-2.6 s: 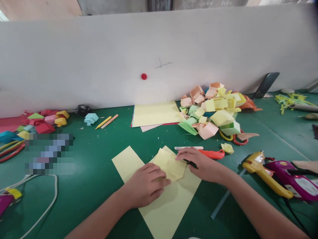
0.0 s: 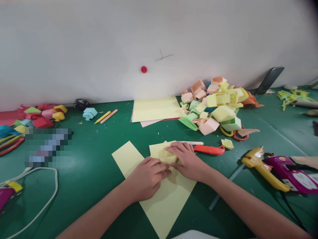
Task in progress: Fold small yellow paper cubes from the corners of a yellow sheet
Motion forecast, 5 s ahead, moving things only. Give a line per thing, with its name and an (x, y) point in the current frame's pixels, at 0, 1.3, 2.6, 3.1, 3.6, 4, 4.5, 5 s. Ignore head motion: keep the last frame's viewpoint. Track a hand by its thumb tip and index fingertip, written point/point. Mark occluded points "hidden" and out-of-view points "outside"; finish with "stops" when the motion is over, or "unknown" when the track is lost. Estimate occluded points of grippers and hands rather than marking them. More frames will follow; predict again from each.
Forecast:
left hand: (162, 178)/(172, 173) (160, 176)/(164, 174) (161, 175)/(167, 168) (160, 175)/(171, 171) (162, 178)/(173, 172) (163, 180)/(174, 174) (164, 179)/(174, 175) (161, 179)/(172, 178)
right hand: (173, 162)/(165, 151) (181, 157)/(178, 160) (171, 161)/(168, 157) (170, 161)/(169, 158) (170, 161)/(169, 158) (170, 161)/(170, 158) (175, 160)/(169, 149) (182, 152)/(174, 146)

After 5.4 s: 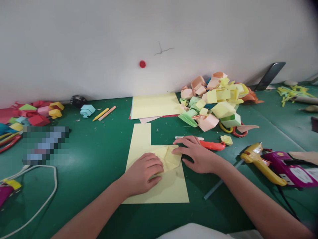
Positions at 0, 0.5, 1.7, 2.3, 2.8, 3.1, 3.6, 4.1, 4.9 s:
small folded yellow paper: (167, 158) (165, 157) (162, 155) (161, 153) (160, 154) (160, 154) (160, 153) (160, 153) (164, 155)
left hand: (161, 175)/(163, 175) (156, 173)/(161, 172) (163, 171)/(162, 171) (163, 171)/(167, 168) (162, 173)/(166, 170) (161, 172)/(166, 170) (161, 171)/(166, 169) (160, 177)/(167, 171) (158, 176)/(166, 172)
right hand: (185, 158)/(173, 154) (179, 158)/(172, 154) (169, 165)/(170, 165) (166, 158)/(168, 158) (168, 157)/(169, 157) (168, 157)/(167, 157) (168, 157)/(167, 158) (168, 162)/(166, 158) (176, 164)/(165, 155)

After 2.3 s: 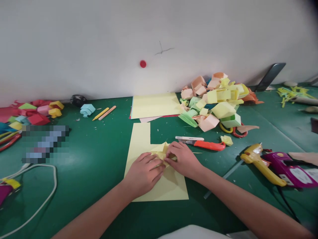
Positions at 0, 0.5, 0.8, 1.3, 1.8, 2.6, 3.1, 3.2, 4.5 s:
left hand: (163, 171)/(167, 168) (162, 173)/(165, 170) (161, 172)/(166, 170) (161, 171)/(166, 169) (159, 177)/(167, 171) (158, 176)/(166, 172) (159, 172)/(164, 170) stops
right hand: (166, 158)/(168, 158) (168, 157)/(169, 157) (168, 157)/(167, 157) (168, 157)/(166, 158) (168, 162)/(166, 158) (176, 164)/(165, 155) (177, 161)/(171, 163) (176, 161)/(170, 163) (174, 159)/(165, 156)

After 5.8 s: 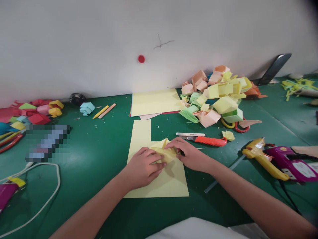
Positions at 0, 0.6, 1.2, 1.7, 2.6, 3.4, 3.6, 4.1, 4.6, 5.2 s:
small folded yellow paper: (164, 151) (165, 153) (166, 156) (165, 158) (164, 156) (165, 156) (165, 156) (164, 157) (165, 151) (169, 154)
left hand: (162, 169)/(167, 166) (161, 169)/(164, 168) (161, 169)/(164, 167) (161, 169)/(165, 164) (160, 166)/(164, 161) (156, 160)/(162, 155) (156, 158)/(159, 156) (155, 162)/(163, 158) (158, 161)/(163, 157) (164, 156)/(166, 151)
right hand: (181, 155)/(164, 149) (180, 156)/(167, 153) (176, 162)/(163, 154) (175, 175)/(163, 155) (174, 165)/(167, 162) (177, 158)/(170, 157) (177, 156)/(172, 155) (175, 162)/(168, 163) (173, 156)/(169, 155) (176, 149)/(173, 151)

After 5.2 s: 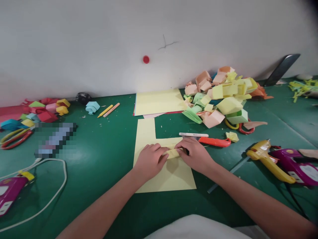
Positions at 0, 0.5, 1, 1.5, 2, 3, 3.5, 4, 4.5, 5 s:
small folded yellow paper: (172, 153) (173, 153) (173, 153) (173, 155) (172, 152) (172, 148) (172, 146) stops
left hand: (167, 154)/(169, 150) (168, 157)/(169, 150) (168, 158)/(171, 151) (167, 158)/(165, 162) (165, 155)/(165, 155) (168, 153)/(170, 140) (165, 149)/(168, 143) (166, 152)/(168, 148) (163, 156)/(171, 152) (164, 158)/(170, 153)
right hand: (179, 149)/(176, 150) (179, 153)/(180, 155) (181, 152)/(178, 148) (182, 157)/(180, 158) (182, 152)/(182, 155) (180, 149)/(175, 149) (181, 146)/(173, 148) (180, 151)/(173, 149) (181, 152)/(174, 152) (182, 153)/(174, 153)

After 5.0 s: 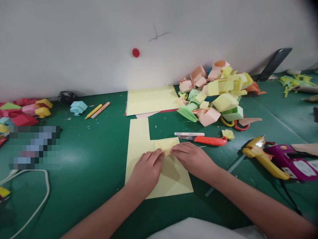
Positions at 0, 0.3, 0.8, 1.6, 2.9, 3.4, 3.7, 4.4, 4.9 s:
right hand: (178, 155)/(170, 156) (178, 155)/(170, 155) (180, 154)/(170, 153) (178, 152)/(170, 152) (176, 157)/(170, 156) (178, 154)/(173, 156) (180, 153)/(175, 156) (178, 150)/(173, 144) (179, 150)/(173, 148)

